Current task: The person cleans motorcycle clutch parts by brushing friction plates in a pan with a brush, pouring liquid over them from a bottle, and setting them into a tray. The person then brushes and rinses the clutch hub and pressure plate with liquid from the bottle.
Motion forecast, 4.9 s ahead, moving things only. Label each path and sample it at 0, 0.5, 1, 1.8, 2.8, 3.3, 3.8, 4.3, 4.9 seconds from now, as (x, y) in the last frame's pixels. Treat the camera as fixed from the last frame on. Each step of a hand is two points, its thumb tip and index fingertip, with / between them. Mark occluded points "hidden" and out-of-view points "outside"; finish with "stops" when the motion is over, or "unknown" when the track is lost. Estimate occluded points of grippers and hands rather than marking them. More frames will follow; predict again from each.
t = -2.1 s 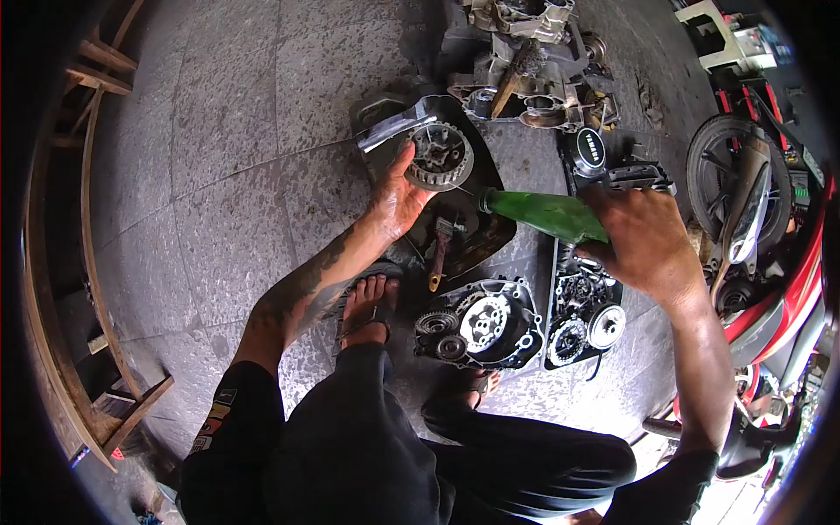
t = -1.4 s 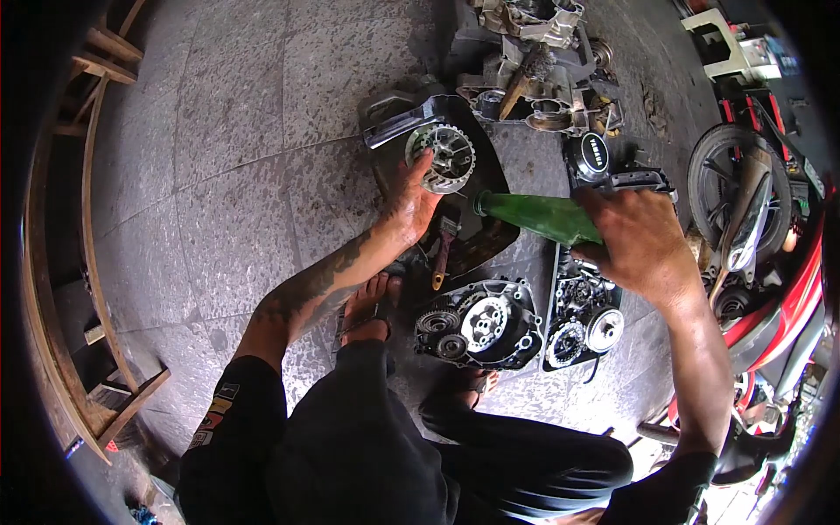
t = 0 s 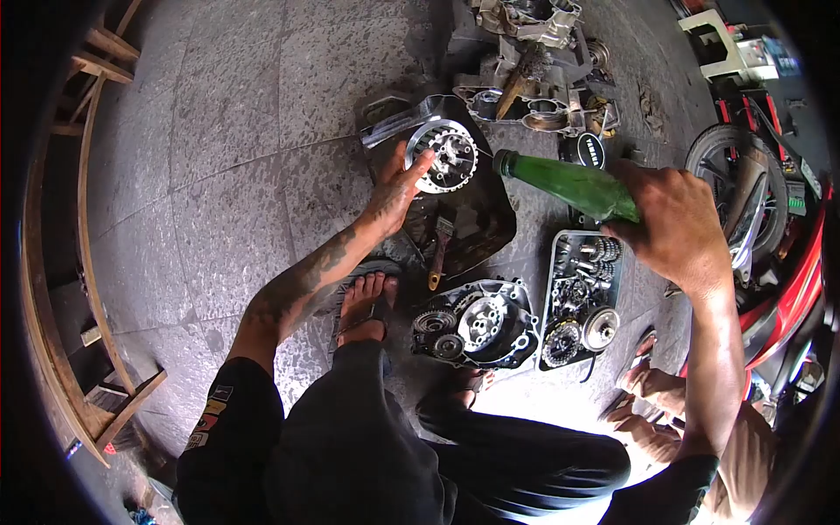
splined silver clutch hub: (442, 156) (445, 153) (455, 170) (457, 169) (449, 175) (451, 171) (449, 175) (463, 188) (464, 198)
green plastic bottle: (579, 188) (571, 205) (569, 215) (555, 214) (563, 236) (586, 226) (597, 205) (574, 226) (597, 233)
left hand: (428, 150)/(426, 142) (444, 170)/(433, 141) (454, 190)/(450, 159) (456, 188)/(449, 157) (420, 154)/(443, 157) (412, 148)/(440, 149) (411, 153)/(431, 139) (457, 208)/(461, 174) (448, 230)/(465, 209)
right hand: (621, 223)/(624, 175) (609, 241)/(617, 197) (611, 248)/(614, 202) (596, 245)/(599, 203) (600, 271)/(601, 223) (628, 265)/(627, 217) (642, 249)/(643, 197) (614, 260)/(622, 218) (636, 265)/(641, 229)

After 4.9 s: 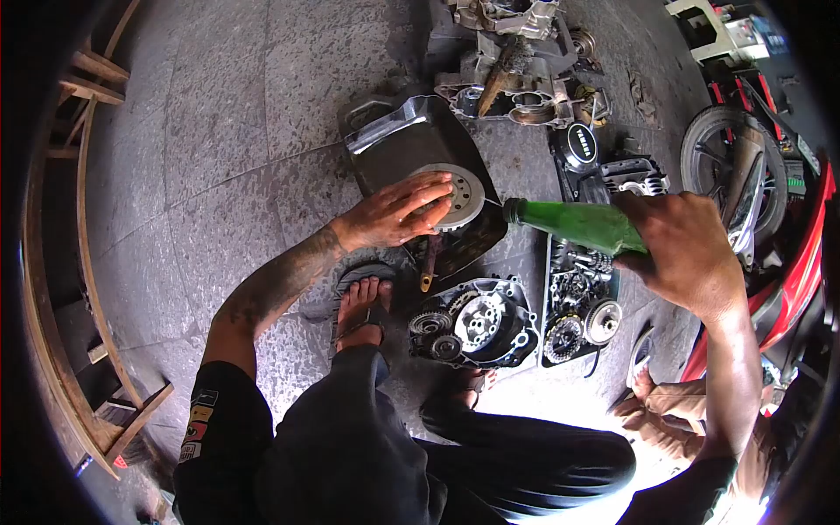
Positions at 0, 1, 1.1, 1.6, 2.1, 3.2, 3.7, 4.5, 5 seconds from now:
splined silver clutch hub: (449, 197) (450, 189) (447, 187) (450, 198) (446, 187) (449, 187) (469, 180) (634, 275) (615, 283)
green plastic bottle: (584, 224) (570, 220) (574, 219) (553, 191) (572, 219) (571, 209) (614, 275) (611, 418) (600, 418)
left hand: (436, 230)/(450, 208) (433, 226)/(451, 198) (433, 223)/(449, 197) (436, 221)/(450, 210) (432, 220)/(447, 200) (434, 220)/(444, 190) (451, 195)/(464, 165) (605, 274)/(640, 279) (595, 289)/(617, 292)
right hand: (628, 255)/(630, 217) (619, 256)/(611, 202) (625, 256)/(619, 202) (597, 218)/(596, 172) (613, 246)/(614, 207) (613, 238)/(614, 192) (601, 325)/(633, 284) (601, 427)/(598, 410) (592, 427)/(587, 410)

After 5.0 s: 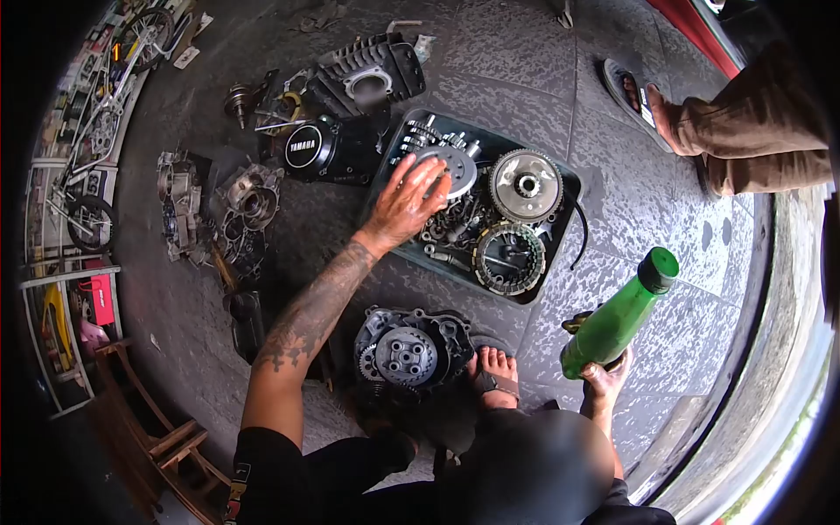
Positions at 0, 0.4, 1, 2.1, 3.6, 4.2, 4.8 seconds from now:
splined silver clutch hub: (442, 173) (458, 148) (467, 153) (468, 152) (456, 155) stops
green plastic bottle: (614, 319) (616, 313) (616, 314) (609, 307) (598, 307) (387, 294) (331, 277)
left hand: (442, 205)/(451, 179) (457, 169)/(470, 154) (462, 184)/(484, 160) (468, 155)/(469, 136) (393, 185)/(389, 182) (253, 350)/(258, 344) (418, 379)/(394, 337)
right hand: (583, 368)/(598, 315) (585, 363)/(599, 312) (585, 369)/(597, 317) (581, 360)/(587, 311) (567, 357)/(579, 307) (403, 338)/(403, 279) (349, 302)/(337, 259)

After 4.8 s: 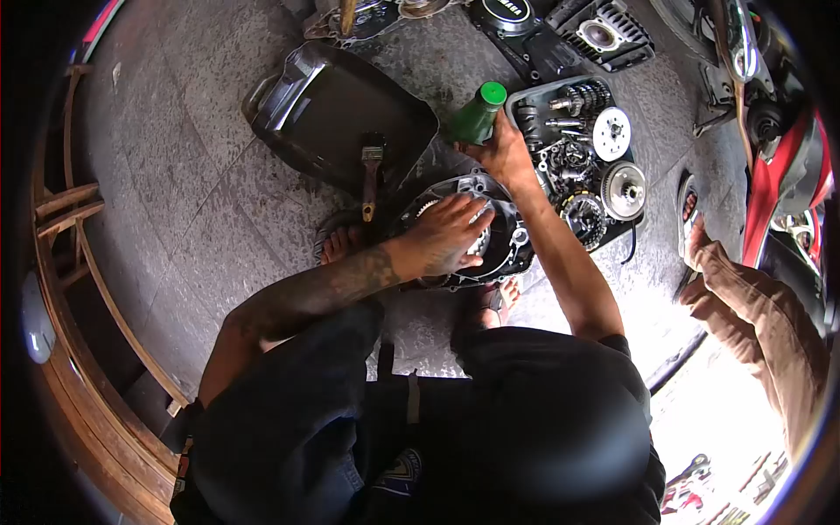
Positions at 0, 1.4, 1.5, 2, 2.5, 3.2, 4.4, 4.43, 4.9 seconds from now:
round silver clutch pressure plate with posts: (459, 231) (361, 157) (327, 142) (282, 124) (309, 123) (308, 126) (315, 123) (317, 123) (308, 127)
paintbrush with yellow-tipped handle: (370, 179) hidden hidden (356, 145) (350, 88) (353, 107) (347, 91) (342, 92) (336, 111)
left hand: (477, 264)/(493, 211) (334, 123)/(401, 110) (277, 113)/(355, 90) (238, 104)/(277, 79) (284, 86)/(314, 75) (279, 87)/(315, 81) (277, 86)/(314, 82) (277, 87)/(314, 82) (274, 93)/(312, 83)
right hand: (461, 148)/(487, 106) (459, 233)/(440, 201) (421, 210)/(392, 177) (362, 149)/(351, 130) (347, 92)/(343, 78) (343, 119)/(340, 110) (335, 100)/(328, 89) (331, 104)/(324, 93) (327, 118)/(323, 108)

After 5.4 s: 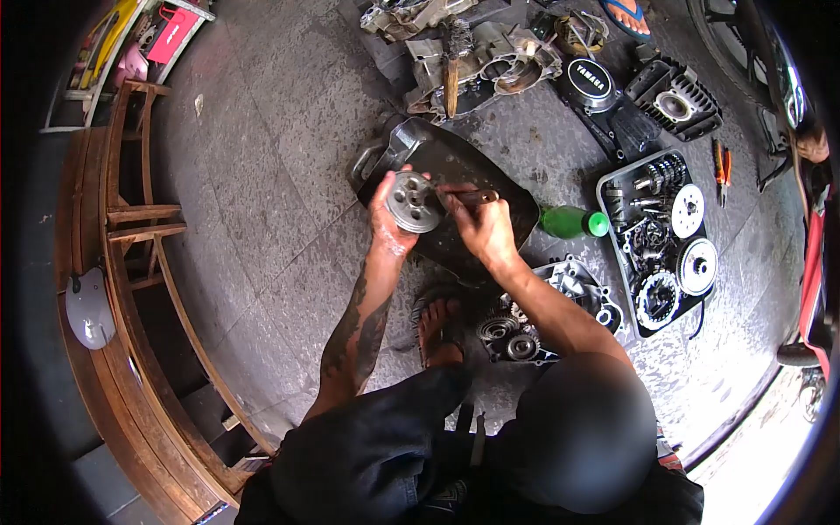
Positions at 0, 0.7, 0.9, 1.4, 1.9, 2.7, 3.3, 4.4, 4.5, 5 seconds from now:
paintbrush with yellow-tipped handle: (463, 198) (477, 183) (474, 191) (451, 180) (445, 210) (479, 182) (459, 193) (459, 204) (462, 192) (465, 209)
left hand: (385, 172)/(413, 165) (394, 166)/(434, 173) (391, 167)/(427, 168) (397, 173)/(430, 169) (382, 166)/(409, 161) (383, 169)/(410, 157) (394, 174)/(422, 165) stops
right hand: (449, 203)/(444, 195) (459, 186)/(453, 175) (469, 193)/(467, 182) (438, 185)/(434, 174) (432, 217)/(424, 208) (463, 191)/(459, 182) (442, 195)/(437, 182) (451, 216)/(453, 210) (452, 200)/(455, 194) (453, 213)/(454, 207)

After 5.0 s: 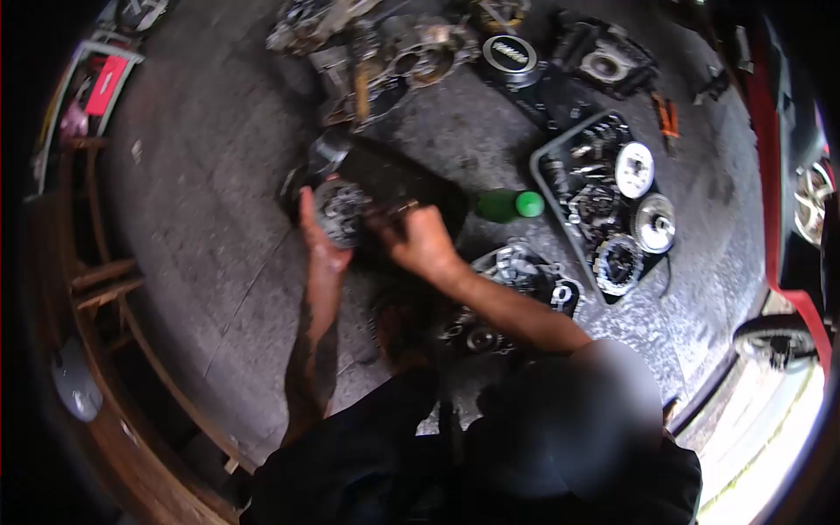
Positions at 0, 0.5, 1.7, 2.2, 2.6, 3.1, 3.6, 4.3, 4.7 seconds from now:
green plastic bottle: (505, 205) (505, 205) (476, 174) (432, 211) (425, 198) (439, 227) (452, 186) (445, 206) (442, 200)
round silver clutch pressure plate with posts: (341, 214) (333, 213) (330, 211) (351, 210) (357, 206) (351, 208) (359, 214) (362, 206) (354, 208)
paintbrush with yellow-tipped handle: (391, 214) (404, 229) (407, 249) stops
left hand: (304, 190)/(339, 177) (295, 197)/(325, 175) (280, 204)/(332, 174) (310, 196)/(354, 180) (319, 188)/(362, 178) (312, 188)/(358, 176) (341, 192)/(366, 186) (370, 217)/(355, 178) (355, 214)/(338, 180)
right hand: (379, 220)/(380, 213) (406, 226)/(389, 214) (518, 228)/(509, 160) (485, 224)/(461, 178) (482, 214)/(460, 161) (492, 240)/(469, 189) (508, 201)/(493, 154) (503, 221)/(483, 174) (501, 218)/(473, 171)

